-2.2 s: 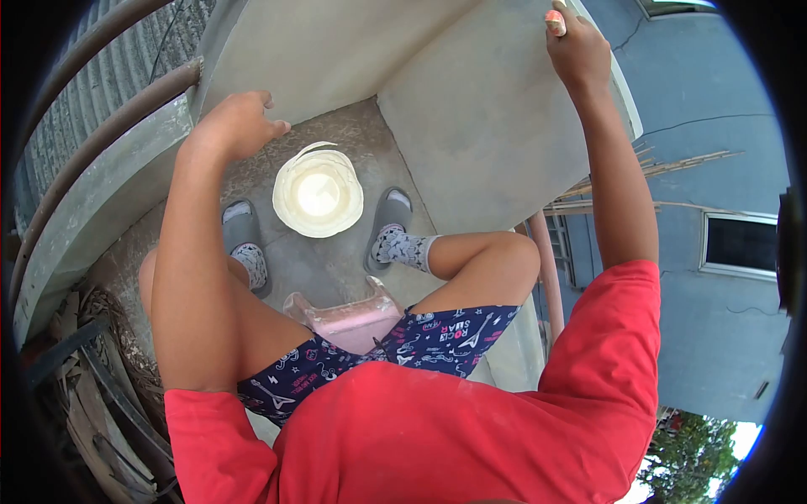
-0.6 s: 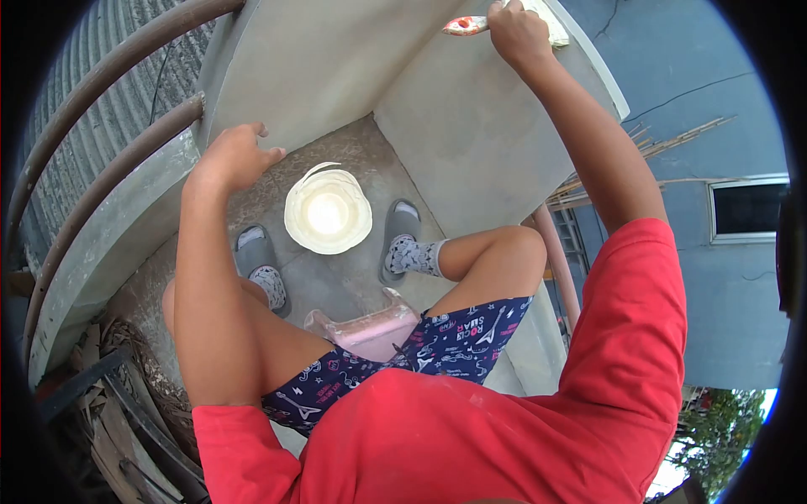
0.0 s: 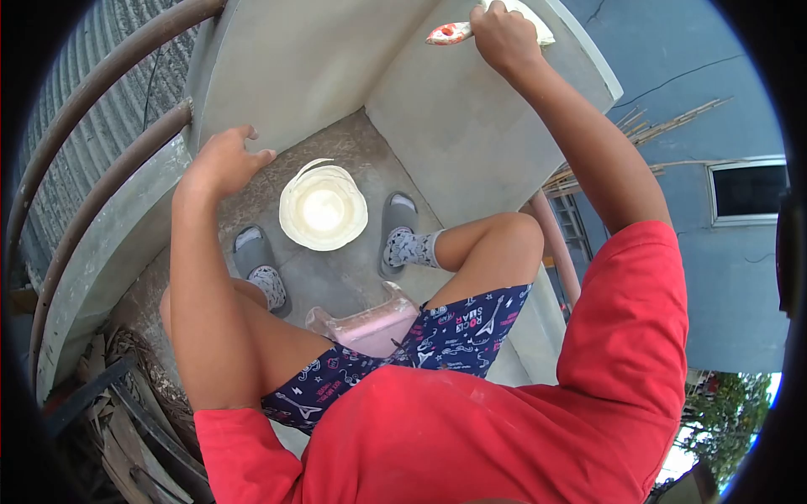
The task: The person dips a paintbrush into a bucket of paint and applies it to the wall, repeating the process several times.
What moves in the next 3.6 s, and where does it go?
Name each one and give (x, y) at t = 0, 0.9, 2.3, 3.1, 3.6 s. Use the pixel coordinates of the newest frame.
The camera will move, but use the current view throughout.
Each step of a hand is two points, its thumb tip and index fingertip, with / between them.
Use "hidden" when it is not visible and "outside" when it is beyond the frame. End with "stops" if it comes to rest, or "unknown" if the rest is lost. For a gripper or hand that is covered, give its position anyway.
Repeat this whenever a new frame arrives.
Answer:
wide paintbrush with orange-tipped handle: (487, 25) (542, 43) (467, 92) (583, 76) (602, 37)
right hand: (487, 24)/(491, 22) (537, 50)/(535, 41) (471, 94)/(466, 84) (574, 76)/(575, 55) (583, 37)/(589, 17)

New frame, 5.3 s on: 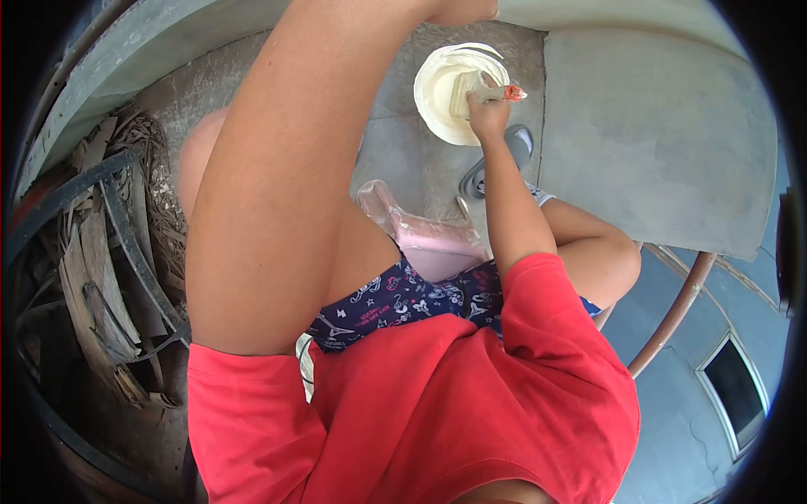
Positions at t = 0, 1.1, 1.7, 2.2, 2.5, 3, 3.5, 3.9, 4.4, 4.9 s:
wide paintbrush with orange-tipped handle: (480, 94) (495, 106) (506, 115) (524, 112) (488, 108) (722, 197) (739, 210) stops
left hand: (477, 9)/outside (505, 29)/outside (495, 13)/outside (499, 14)/outside (502, 6)/outside (520, 29)/outside (543, 29)/outside (536, 26)/outside (539, 24)/outside unknown
right hand: (469, 94)/(484, 73) (482, 108)/(494, 99) (493, 112)/(501, 105) (504, 106)/(508, 105) (487, 121)/(497, 105) (722, 199)/(740, 182) (742, 210)/(757, 199) stops

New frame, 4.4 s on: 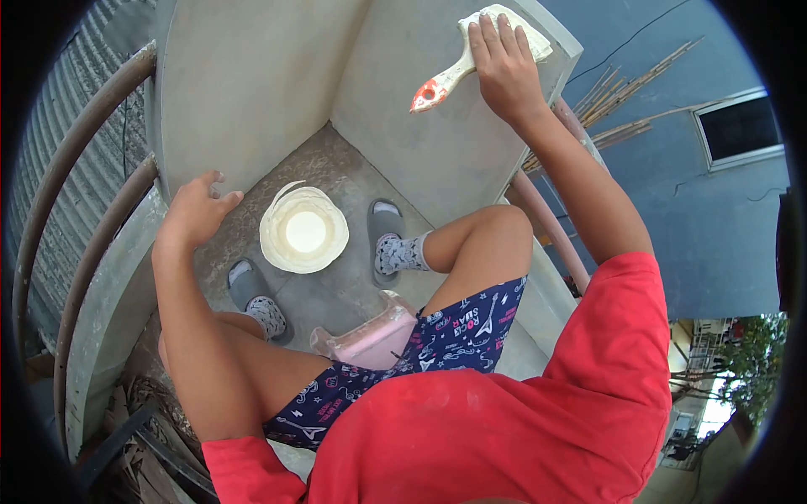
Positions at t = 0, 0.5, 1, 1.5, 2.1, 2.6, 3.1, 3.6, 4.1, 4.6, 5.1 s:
wide paintbrush with orange-tipped handle: (477, 58) (485, 61) (496, 69) (477, 67) (452, 45) (470, 100) (480, 93) (496, 85) (469, 133) (474, 119) (475, 131)
right hand: (483, 53)/(477, 25) (488, 56)/(480, 30) (502, 67)/(495, 38) (479, 58)/(470, 31) (459, 42)/(451, 18) (481, 97)/(467, 72) (489, 91)/(480, 66) (503, 92)/(491, 69) (473, 144)/(472, 138) (481, 126)/(491, 125) (489, 132)/(499, 129)

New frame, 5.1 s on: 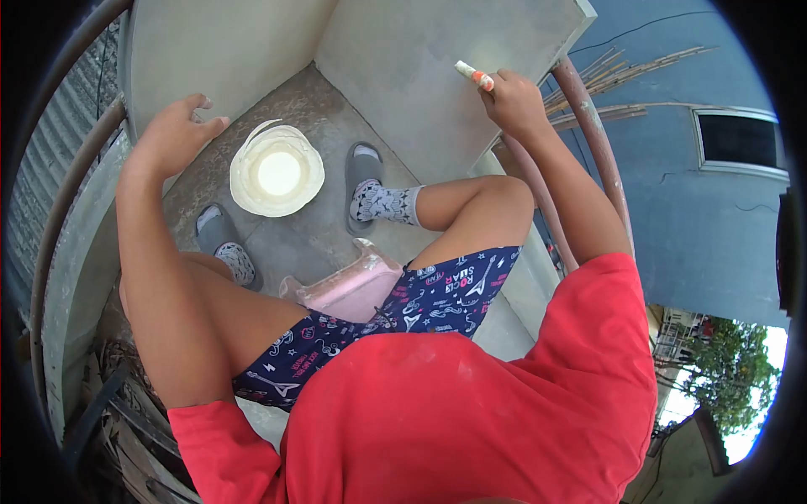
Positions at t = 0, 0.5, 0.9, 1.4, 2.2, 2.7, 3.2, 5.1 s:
wide paintbrush with orange-tipped handle: (474, 76) (494, 59) (592, 20) (546, 38) (510, 72) (522, 48) (567, 24) (288, 160)
left hand: (219, 120)/(203, 103) (223, 125)/(205, 108) (223, 122)/(204, 105) (214, 127)/(197, 111) (220, 127)/(203, 112) (215, 131)/(197, 114) (213, 128)/(196, 112) (178, 135)/(160, 127)
right hand: (490, 78)/(501, 77) (493, 69)/(507, 65) (556, 23)/(566, 23) (525, 48)/(540, 51) (506, 81)/(517, 79) (518, 56)/(532, 56) (551, 31)/(570, 35) (279, 169)/(283, 151)

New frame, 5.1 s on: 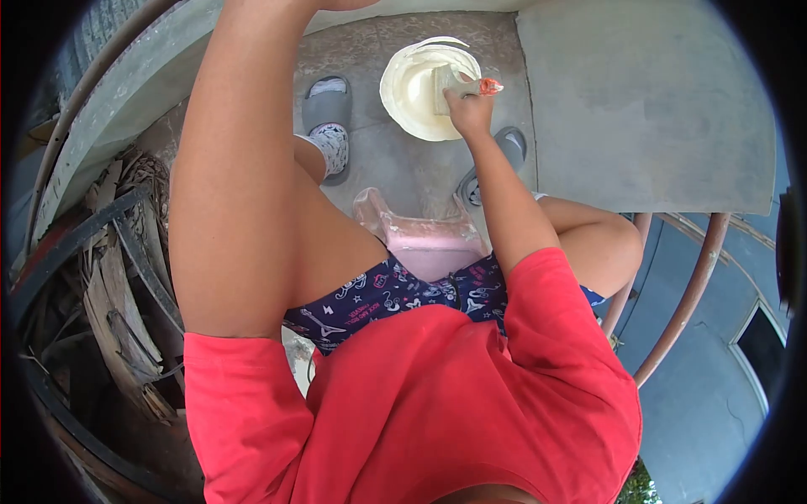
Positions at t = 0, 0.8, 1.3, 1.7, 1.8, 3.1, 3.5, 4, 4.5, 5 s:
wide paintbrush with orange-tipped handle: (458, 88) (448, 89) (453, 88) hidden hidden (456, 106) (624, 129) (620, 123) (621, 117) (635, 132)

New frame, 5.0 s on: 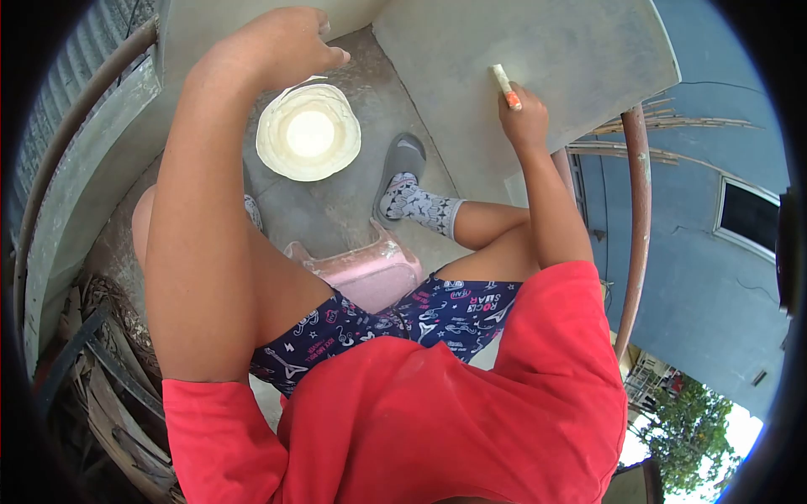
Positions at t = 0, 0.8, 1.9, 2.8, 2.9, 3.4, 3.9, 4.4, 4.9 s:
wide paintbrush with orange-tipped handle: (504, 86) (614, 37) (561, 132) (586, 120) (618, 127) (629, 126) (689, 118) (524, 140) (529, 146)
left hand: (339, 55)/(312, 25) (283, 51)/(257, 28) (322, 55)/(297, 29) unknown
right hand: (505, 94)/(510, 88) (588, 29)/(597, 22) (548, 132)/(553, 122) (579, 124)/(584, 116) (598, 122)/(606, 115) (611, 116)/(619, 109) (671, 103)/(680, 98) (523, 150)/(525, 141) (526, 155)/(529, 146)

